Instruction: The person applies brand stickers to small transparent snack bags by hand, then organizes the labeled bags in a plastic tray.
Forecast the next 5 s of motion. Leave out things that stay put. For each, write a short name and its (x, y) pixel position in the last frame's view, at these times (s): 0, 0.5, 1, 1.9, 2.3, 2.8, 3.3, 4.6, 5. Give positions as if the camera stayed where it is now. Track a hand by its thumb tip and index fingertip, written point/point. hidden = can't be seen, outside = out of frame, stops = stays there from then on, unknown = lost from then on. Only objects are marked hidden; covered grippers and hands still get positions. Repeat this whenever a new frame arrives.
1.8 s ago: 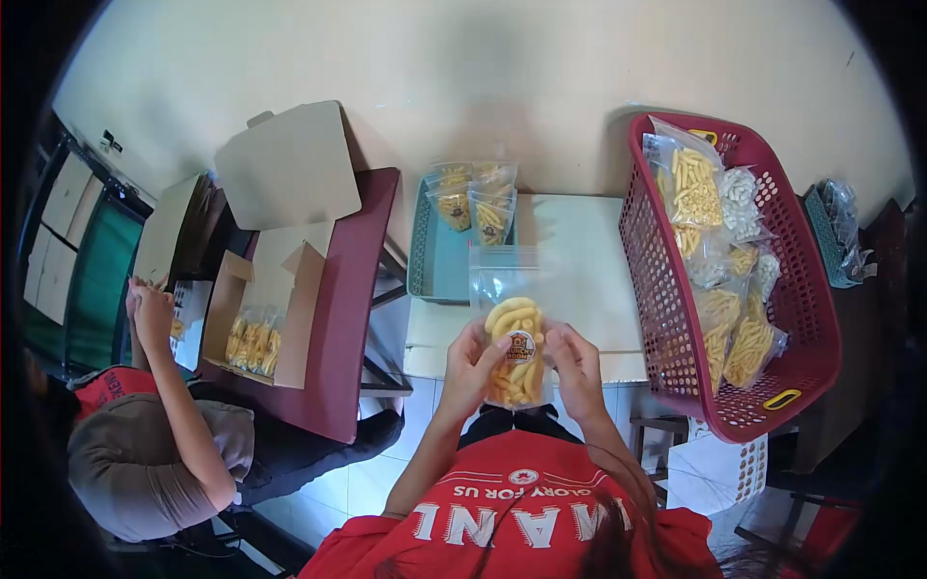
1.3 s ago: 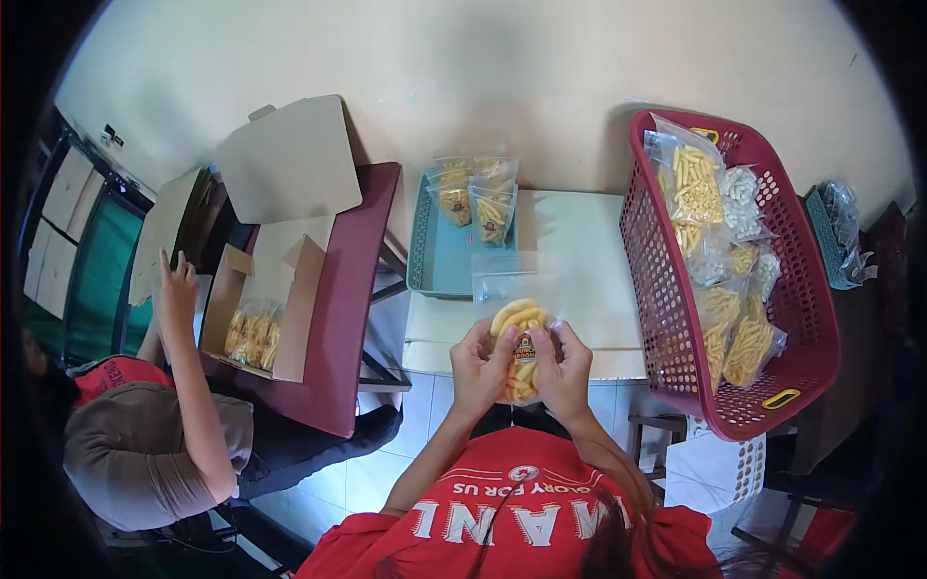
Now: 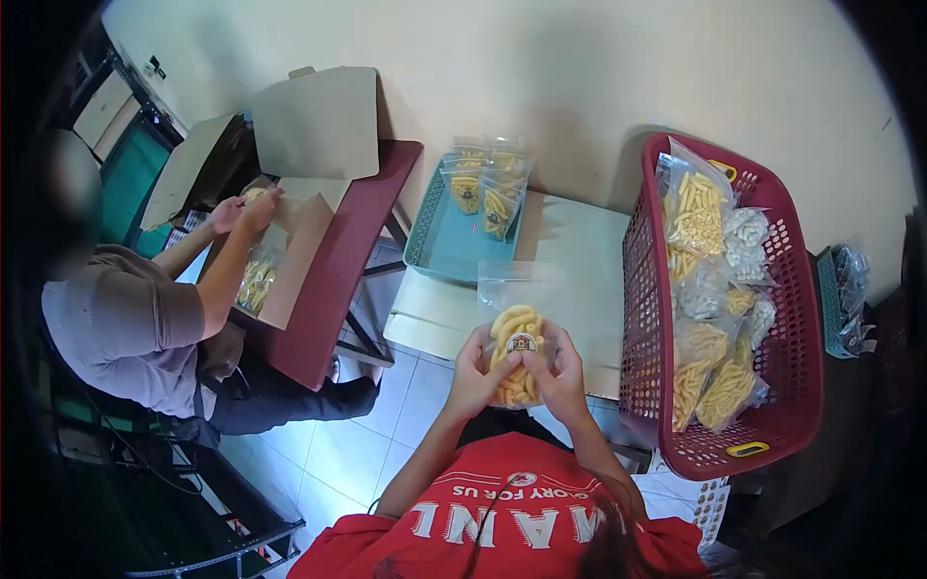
clear zip bag of yellow snack sticks: (516, 342) (506, 343) (484, 316) (469, 230) (468, 219) (464, 239) stops
left hand: (514, 353)/(506, 324) (485, 315)/(485, 298) (464, 248)/(466, 250) (424, 214)/(424, 204) (430, 215)/(426, 198) (442, 242)/(437, 218) (478, 302)/(478, 278) (669, 404)/(689, 381) (698, 331)/(710, 317)
right hand: (526, 353)/(536, 324) (514, 351)/(518, 321) (478, 255)/(481, 252) (460, 202)/(460, 200) (462, 196)/(463, 189) (478, 218)/(491, 198) (541, 336)/(555, 325) (697, 477)/(708, 470) (772, 395)/(775, 392)

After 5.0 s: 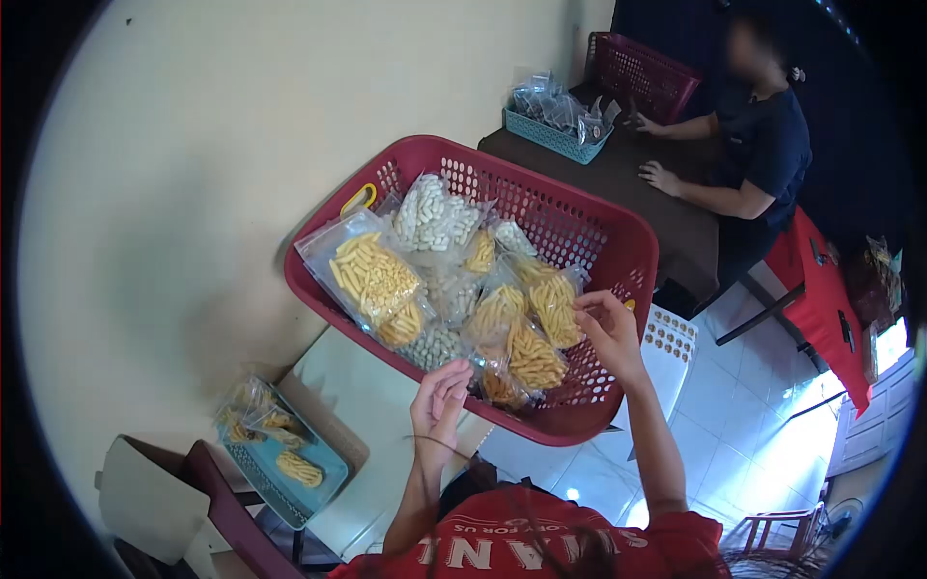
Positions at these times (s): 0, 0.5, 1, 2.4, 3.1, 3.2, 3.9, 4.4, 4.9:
clear zip bag of yellow snack sticks: hidden hidden hidden (532, 375) (622, 352) (628, 347) (649, 345) (661, 338) (673, 326)
left hand: (462, 389)/(457, 363) (401, 375)/(401, 365) (385, 385)/(386, 375) (541, 410)/(532, 380) (642, 383)/(599, 352) (648, 371)/(604, 348) (675, 363)/(633, 350) (683, 351)/(649, 344) (690, 337)/(664, 326)
right hand: (580, 315)/(580, 307) (502, 264)/(509, 260) (487, 254)/(494, 255) (580, 433)/(579, 421) (661, 395)/(665, 385) (661, 400)/(669, 387) (609, 386)/(618, 369) (659, 358)/(662, 354) (669, 352)/(669, 348)

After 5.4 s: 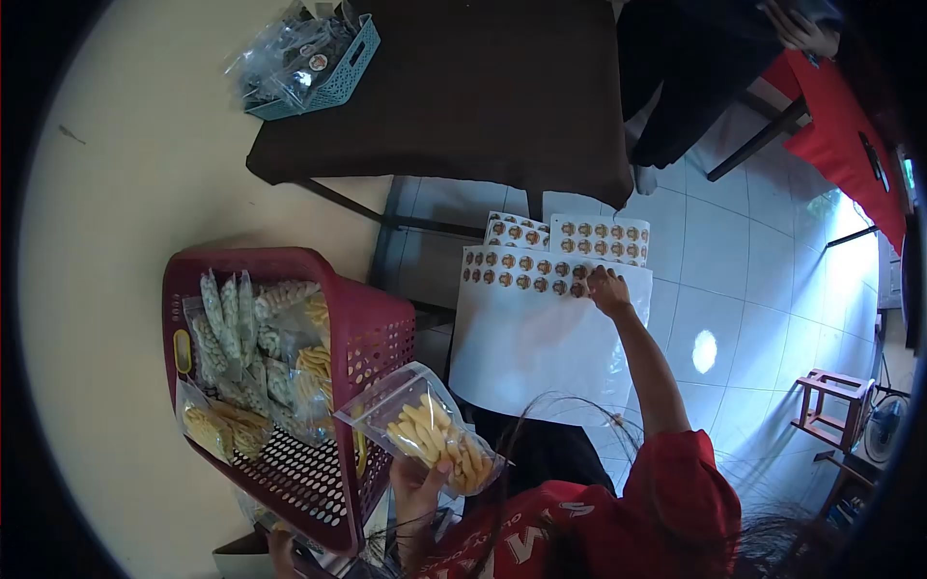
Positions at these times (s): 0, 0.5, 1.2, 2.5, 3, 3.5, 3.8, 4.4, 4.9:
clear zip bag of yellow snack sticks: (426, 431) (433, 446) (436, 474) outside outside outside outside outside outside
round brand sticker: (601, 299) (597, 298) (541, 424) outside outside outside outside outside outside
left hand: (448, 462)/(424, 427) (455, 477)/(432, 441) (453, 505)/(431, 464) outside/(343, 578) outside outside outside outside/(327, 577) outside
right hand: (593, 292)/(593, 287) (597, 306)/(598, 303) (551, 386)/(563, 368) outside outside outside outside outside outside

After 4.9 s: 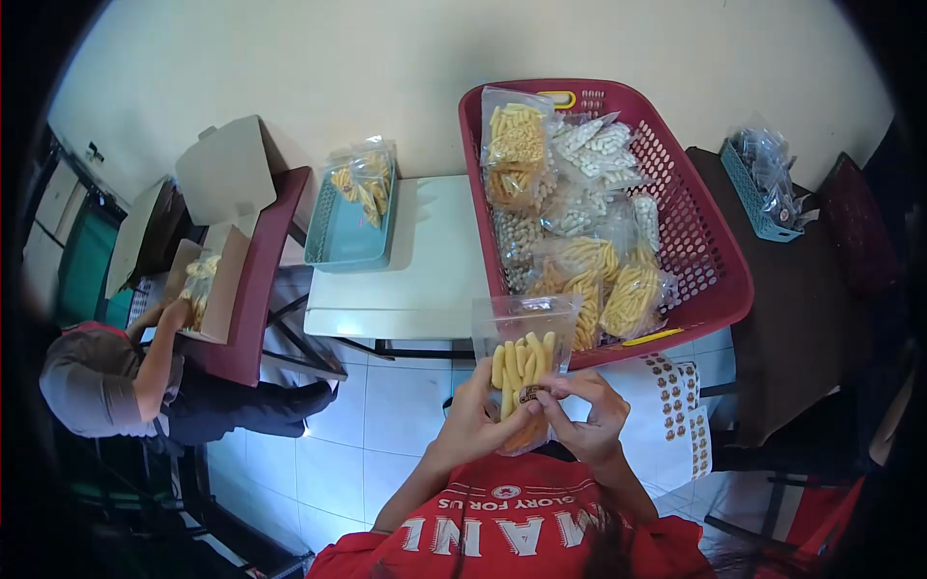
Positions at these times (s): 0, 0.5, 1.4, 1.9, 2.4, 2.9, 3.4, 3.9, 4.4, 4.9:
clear zip bag of yellow snack sticks: (524, 371) (522, 375) (415, 315) (369, 220) (377, 229) (358, 211) (344, 221) (339, 215) (330, 195) (342, 189)
round brand sticker: (532, 394) (532, 396) (426, 336) hidden hidden hidden hidden hidden hidden hidden
left hand: (537, 403)/(516, 362) (533, 409)/(505, 358) (418, 335)/(411, 311) (359, 230)/(363, 226) (368, 229)/(372, 230) (355, 218)/(359, 221) (340, 219)/(341, 221) (334, 218)/(333, 217) (327, 199)/(325, 197) (336, 198)/(334, 194)
right hand: (544, 394)/(557, 382) (525, 396)/(537, 358) (422, 335)/(433, 295) (366, 229)/(382, 215) (390, 227)/(388, 232) (360, 214)/(365, 218) (350, 218)/(352, 221) (347, 223)/(351, 221) (358, 244)/(362, 230) (360, 248)/(362, 239)

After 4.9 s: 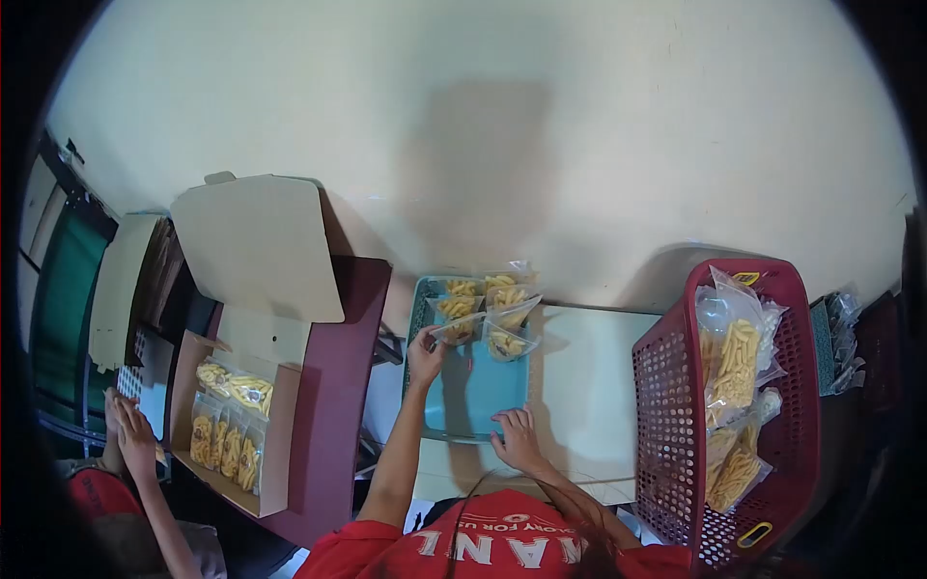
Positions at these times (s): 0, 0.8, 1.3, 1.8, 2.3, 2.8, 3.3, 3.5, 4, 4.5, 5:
clear zip bag of yellow snack sticks: hidden hidden hidden hidden hidden hidden hidden hidden hidden (717, 452) (852, 441)
left hand: (447, 340)/(440, 329) (438, 333)/(439, 331) (429, 369)/(417, 351) (510, 430)/(502, 399) (707, 450)/(722, 421) (800, 462)/(818, 443) (756, 429)/(769, 400) (720, 447)/(720, 418) (707, 430)/(703, 418) (738, 427)/(740, 417) unknown
right hand: (495, 434)/(497, 420) (496, 434)/(499, 421) (498, 434)/(500, 421) (564, 436)/(577, 413) (736, 504)/(758, 484) (801, 494)/(811, 482) (791, 444)/(798, 433) (747, 441)/(747, 428) (757, 442)/(757, 430) (762, 441)/(763, 423) (841, 448)/(845, 425)

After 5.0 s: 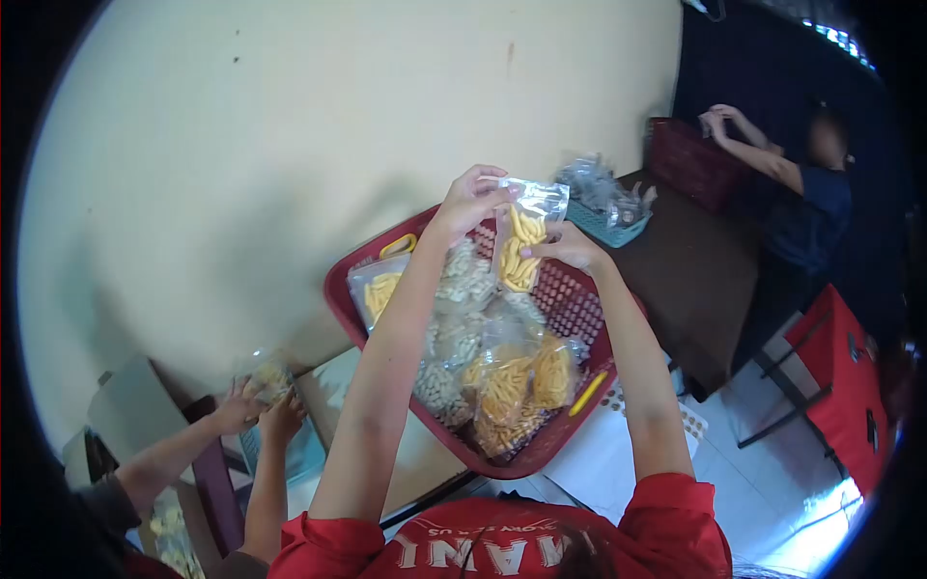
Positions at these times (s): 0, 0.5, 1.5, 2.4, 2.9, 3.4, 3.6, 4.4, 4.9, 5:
clear zip bag of yellow snack sticks: (524, 239) (699, 339) (657, 427) (610, 454) (607, 461) (637, 444) (635, 456) (571, 394) (487, 393) (464, 396)
round brand sticker: hidden hidden hidden (650, 428) (650, 432) (667, 443) (675, 468) (610, 408) (501, 397) (478, 401)
left hand: (515, 190)/(505, 175) (683, 360)/(690, 326) (652, 433)/(651, 425) (608, 460)/(605, 452) (607, 468)/(604, 461) (636, 456)/(632, 446) (632, 470)/(631, 454) (562, 410)/(563, 386) (473, 397)/(473, 371) (450, 398)/(453, 373)
right hand: (527, 256)/(525, 239) (695, 353)/(698, 338) (660, 448)/(662, 446) (651, 428)/(652, 430) (651, 433)/(654, 434) (672, 446)/(672, 446) (678, 473)/(676, 473) (614, 428)/(611, 418) (519, 404)/(512, 399) (494, 407)/(488, 402)

